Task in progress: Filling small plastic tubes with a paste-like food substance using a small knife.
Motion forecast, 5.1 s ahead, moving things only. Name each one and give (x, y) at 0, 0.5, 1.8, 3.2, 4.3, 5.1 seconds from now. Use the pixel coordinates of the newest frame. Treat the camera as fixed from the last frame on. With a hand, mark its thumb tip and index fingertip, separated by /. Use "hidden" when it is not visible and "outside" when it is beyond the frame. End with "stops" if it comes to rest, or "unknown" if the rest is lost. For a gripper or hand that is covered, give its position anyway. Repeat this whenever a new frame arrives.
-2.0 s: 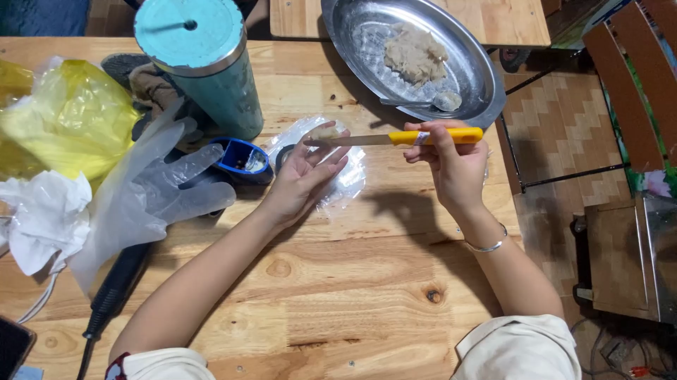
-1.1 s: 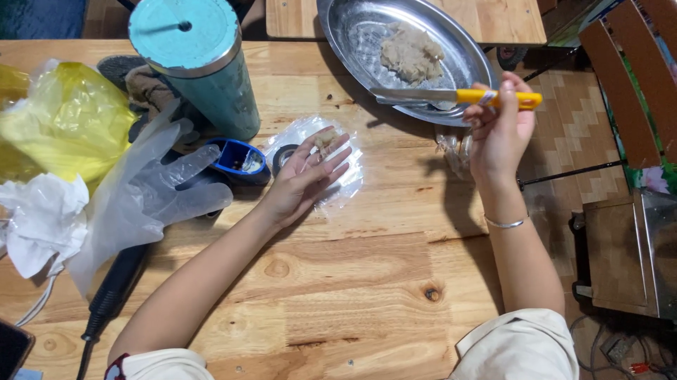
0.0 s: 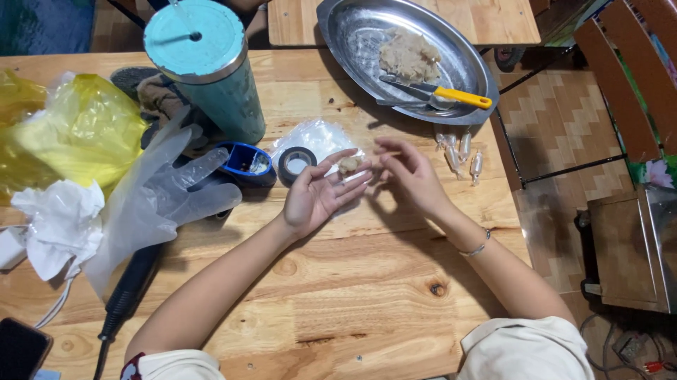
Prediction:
clear plastic wrapper with beige paste: (348, 165) (357, 177) (368, 179) (361, 189) (368, 194) (370, 195)
left hand: (324, 169)/(354, 149) (334, 177)/(363, 163) (345, 177)/(363, 167) (365, 204)/(364, 171) (363, 202)/(361, 169) (371, 214)/(367, 170)
right hand: (384, 153)/(380, 140) (377, 182)/(374, 169) (392, 178)/(386, 169) (373, 201)/(372, 193) (374, 208)/(374, 201) (379, 211)/(382, 205)

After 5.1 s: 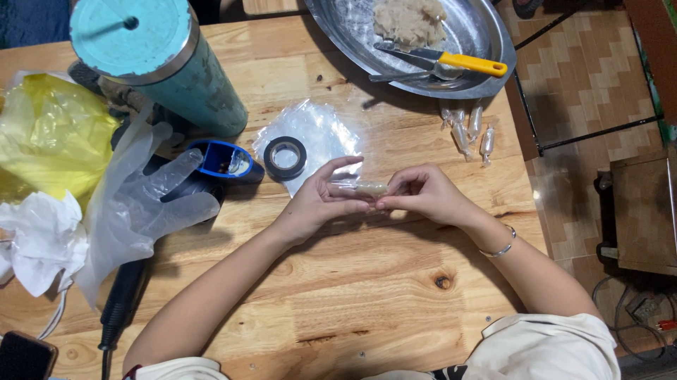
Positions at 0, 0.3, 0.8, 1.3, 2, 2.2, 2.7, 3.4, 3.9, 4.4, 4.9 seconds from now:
clear plastic wrapper with beige paste: (368, 189) (370, 192) (367, 197) (366, 196) (370, 201) (369, 200) (368, 194) (355, 191) (356, 192) (359, 190) (359, 188)
left hand: (369, 211)/(364, 160) (370, 212)/(373, 201) (377, 212)/(378, 198) (376, 209)/(368, 205) (374, 213)/(373, 210) (373, 212)/(372, 212) (375, 211)/(376, 201) (368, 201)/(370, 188) (370, 200)/(369, 193) (368, 199)/(371, 190) (364, 197)/(369, 189)
right hand: (379, 205)/(382, 198) (380, 211)/(382, 206) (380, 215)/(381, 210) (379, 212)/(383, 207) (384, 217)/(388, 212) (381, 218)/(383, 212) (382, 213)/(383, 206) (378, 203)/(377, 191) (378, 204)/(379, 195) (383, 200)/(384, 195) (383, 199)/(384, 191)

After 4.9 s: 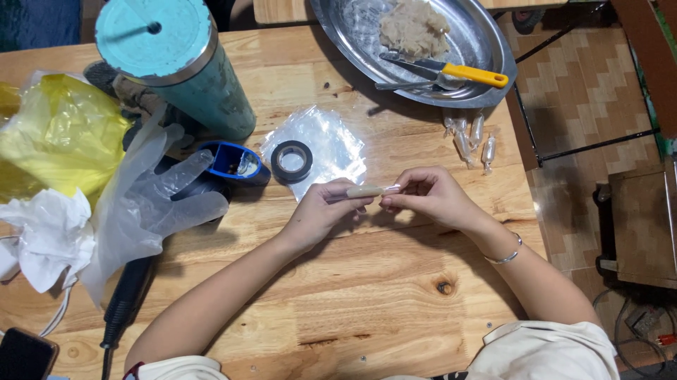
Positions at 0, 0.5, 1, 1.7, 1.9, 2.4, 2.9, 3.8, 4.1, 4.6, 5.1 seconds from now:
clear plastic wrapper with beige paste: (364, 191) (371, 190) (371, 191) (374, 192) (377, 188) (383, 176) (377, 181) (368, 188) stops
left hand: (369, 200)/(373, 193) (369, 202)/(372, 193) (368, 197)/(371, 191) (374, 204)/(375, 204) (372, 197)/(373, 201) (358, 185)/(363, 185) (358, 190)/(364, 166) (364, 198)/(368, 176) (372, 206)/(374, 178) stops
right hand: (387, 203)/(388, 195) (380, 205)/(378, 185) (378, 201)/(380, 192) (383, 204)/(393, 206) (386, 199)/(395, 200) (394, 185)/(399, 188) (392, 188)/(393, 188) (381, 197)/(382, 181) (386, 200)/(381, 192) (380, 200)/(378, 180) (382, 197)/(381, 188)

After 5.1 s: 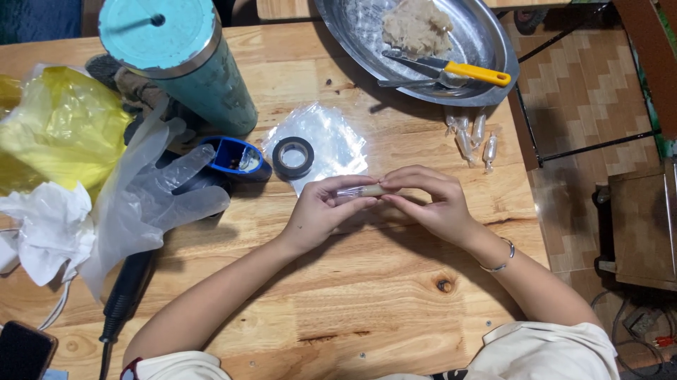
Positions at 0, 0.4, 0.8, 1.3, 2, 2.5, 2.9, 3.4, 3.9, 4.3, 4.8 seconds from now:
clear plastic wrapper with beige paste: (370, 190) (380, 190) (382, 188) (385, 191) (383, 205) (381, 206) (379, 190) (381, 203) (384, 224) (387, 230) (391, 247)
left hand: (374, 203)/(376, 178) (374, 203)/(377, 180) (373, 199)/(374, 180) (374, 201)/(377, 183) (362, 197)/(369, 201) (351, 196)/(359, 211) (326, 185)/(345, 210) (310, 198)/(334, 227) (328, 211)/(337, 250) (341, 226)/(352, 263) (353, 249)/(355, 269)
right hand: (384, 194)/(383, 185) (386, 195)/(387, 179) (401, 180)/(388, 188) (403, 183)/(399, 210) (411, 196)/(405, 221) (412, 198)/(402, 223) (421, 174)/(414, 213) (485, 221)/(407, 218) (441, 219)/(414, 232) (440, 218)/(419, 242) (446, 236)/(420, 257)

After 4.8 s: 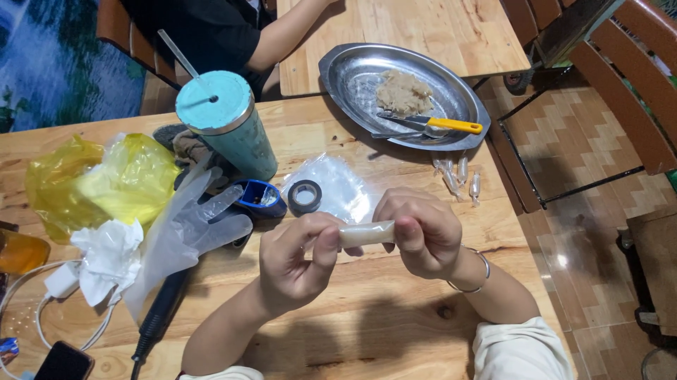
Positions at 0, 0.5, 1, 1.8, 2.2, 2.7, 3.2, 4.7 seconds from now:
clear plastic wrapper with beige paste: (366, 233) (364, 248) (362, 247) (362, 248) (360, 251) (364, 248) (363, 247) (352, 256)
left hand: (337, 230)/(341, 252) (336, 250)/(341, 250) (334, 247)/(346, 253) (333, 251)/(341, 261) (336, 250)/(341, 265) (342, 247)/(337, 262) (337, 250)/(333, 256) (357, 267)/(331, 270)
right hand: (401, 219)/(393, 247) (395, 241)/(395, 240) (399, 246)/(392, 253) (402, 237)/(390, 260) (393, 240)/(390, 265) (393, 240)/(392, 259) (387, 237)/(394, 248) (373, 256)/(363, 261)

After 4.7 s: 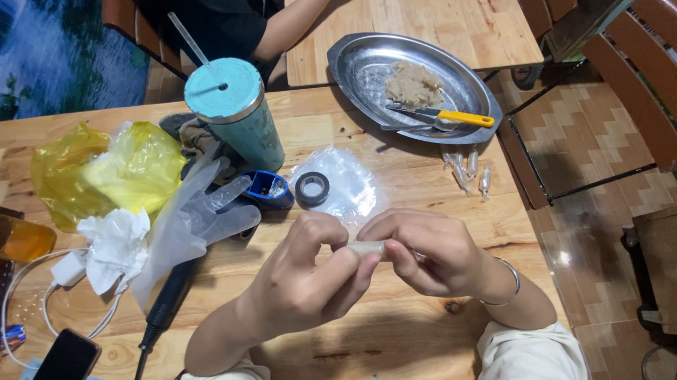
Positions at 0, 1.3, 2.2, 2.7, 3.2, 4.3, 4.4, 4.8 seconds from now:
clear plastic wrapper with beige paste: (367, 249) (399, 219) (395, 212) (389, 216) (391, 213) (386, 214) (387, 214) (383, 234)
left hand: (372, 261)/(345, 263) (383, 252)/(395, 238) (367, 230)/(372, 216) (383, 234)/(384, 207) (386, 230)/(386, 204) (376, 229)/(375, 204) (375, 230)/(375, 205) (369, 243)/(364, 222)
right hand: (390, 250)/(378, 254) (404, 195)/(389, 228) (471, 203)/(407, 214) (422, 220)/(415, 209) (410, 218)/(424, 203) (408, 250)/(399, 229) (400, 237)/(413, 227) (402, 245)/(401, 227)

